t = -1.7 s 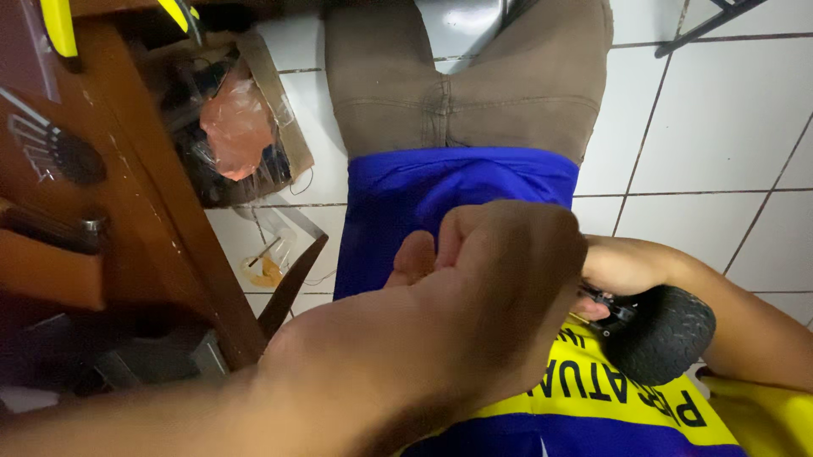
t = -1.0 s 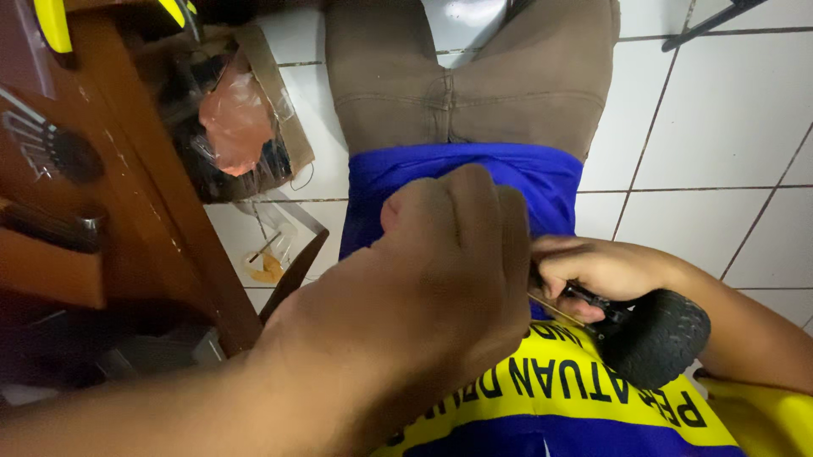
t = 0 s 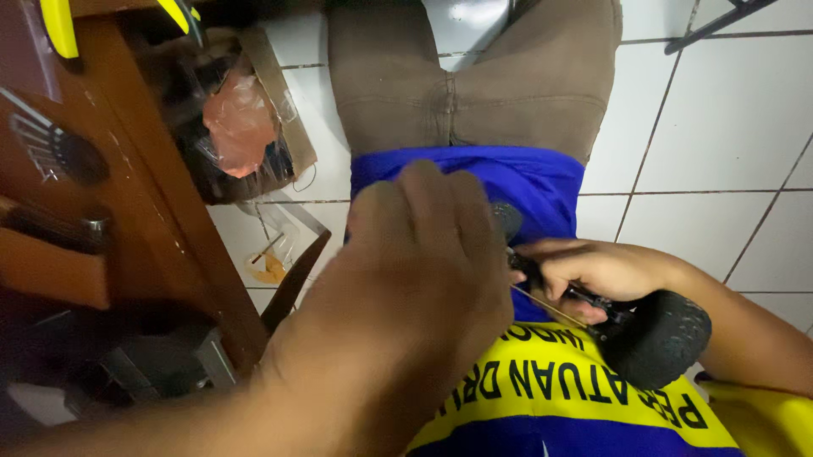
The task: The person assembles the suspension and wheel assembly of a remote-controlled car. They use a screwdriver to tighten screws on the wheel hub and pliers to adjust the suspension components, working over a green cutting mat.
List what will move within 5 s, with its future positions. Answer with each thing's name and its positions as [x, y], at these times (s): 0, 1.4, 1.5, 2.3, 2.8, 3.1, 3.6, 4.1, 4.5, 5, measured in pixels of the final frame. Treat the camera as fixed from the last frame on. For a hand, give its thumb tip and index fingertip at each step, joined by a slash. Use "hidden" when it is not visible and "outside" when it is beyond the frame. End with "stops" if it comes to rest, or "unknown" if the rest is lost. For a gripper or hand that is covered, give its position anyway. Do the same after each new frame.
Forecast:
black RC axle with two wheels: [591, 298] [614, 213] [619, 171] [579, 165] [564, 174] [569, 176] [560, 176] [569, 175] [578, 184] [631, 151]
yellow-handled wire stripper pliers: hidden [474, 200] [463, 200] [488, 170] [468, 177] [468, 178] [473, 180] [469, 177] [477, 182] [486, 190]
left hand: [438, 251]/[402, 242] [421, 271]/[417, 141] [425, 254]/[413, 147] [460, 228]/[442, 132] [449, 231]/[421, 138] [448, 230]/[420, 137] [450, 231]/[427, 143] [449, 232]/[425, 134] [452, 233]/[431, 133] [459, 248]/[446, 148]
right hand: [549, 290]/[520, 291] [619, 212]/[580, 189] [626, 172]/[603, 138] [567, 190]/[542, 159] [555, 202]/[528, 179] [559, 204]/[546, 206] [547, 201]/[523, 198] [551, 205]/[541, 205] [559, 217]/[549, 218] [552, 185]/[544, 156]

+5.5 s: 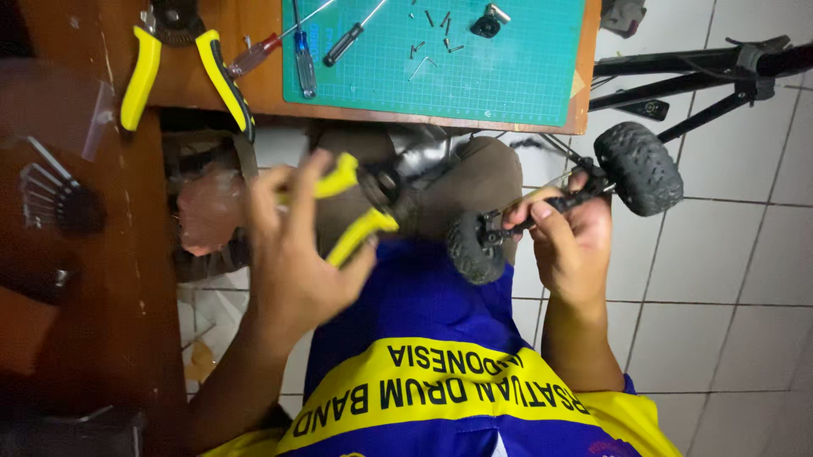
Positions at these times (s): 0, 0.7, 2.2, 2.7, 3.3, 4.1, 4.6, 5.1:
black RC axle with two wheels: [554, 207] [545, 144] [515, 247] [515, 251] [533, 226] [531, 224] [538, 220] [541, 216]
yellow-handled wire stripper pliers: [365, 198] [286, 64] [341, 2] stops
left hand: [369, 243]/[322, 159] [320, 119]/[221, 36] [475, 296]/[461, 284] [478, 298]/[464, 284] [501, 315]/[479, 246] [501, 299]/[477, 240] [505, 297]/[486, 234] [504, 300]/[484, 221]
right hand: [544, 210]/[562, 186] [527, 187]/[553, 121] [496, 298]/[528, 222] [494, 301]/[522, 234] [508, 270]/[541, 204] [503, 268]/[534, 202] [510, 264]/[541, 197] [512, 258]/[546, 193]

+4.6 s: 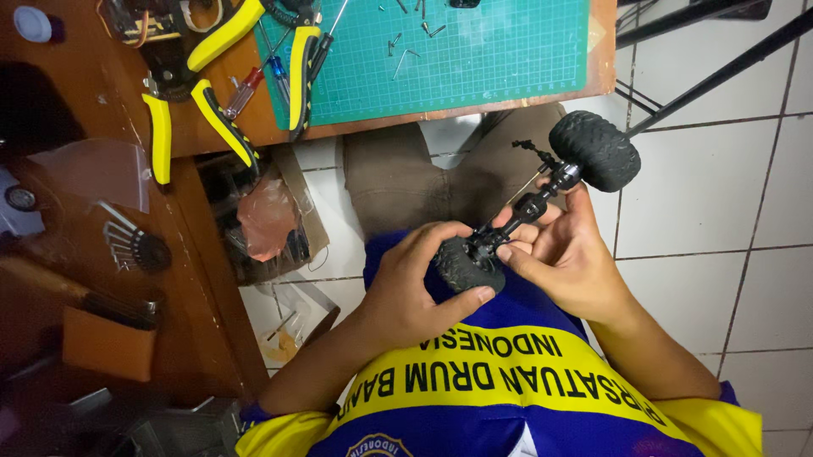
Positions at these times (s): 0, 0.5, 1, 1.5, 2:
black RC axle with two wheels: [530, 207] [532, 203] [541, 191] [542, 186] [542, 179]
left hand: [487, 295]/[467, 229] [487, 297]/[464, 216] [473, 274]/[441, 203] [470, 267]/[441, 200] [480, 275]/[439, 199]
right hand: [508, 254]/[537, 179] [508, 248]/[540, 175] [514, 236]/[559, 157] [504, 245]/[562, 153] [507, 239]/[558, 146]

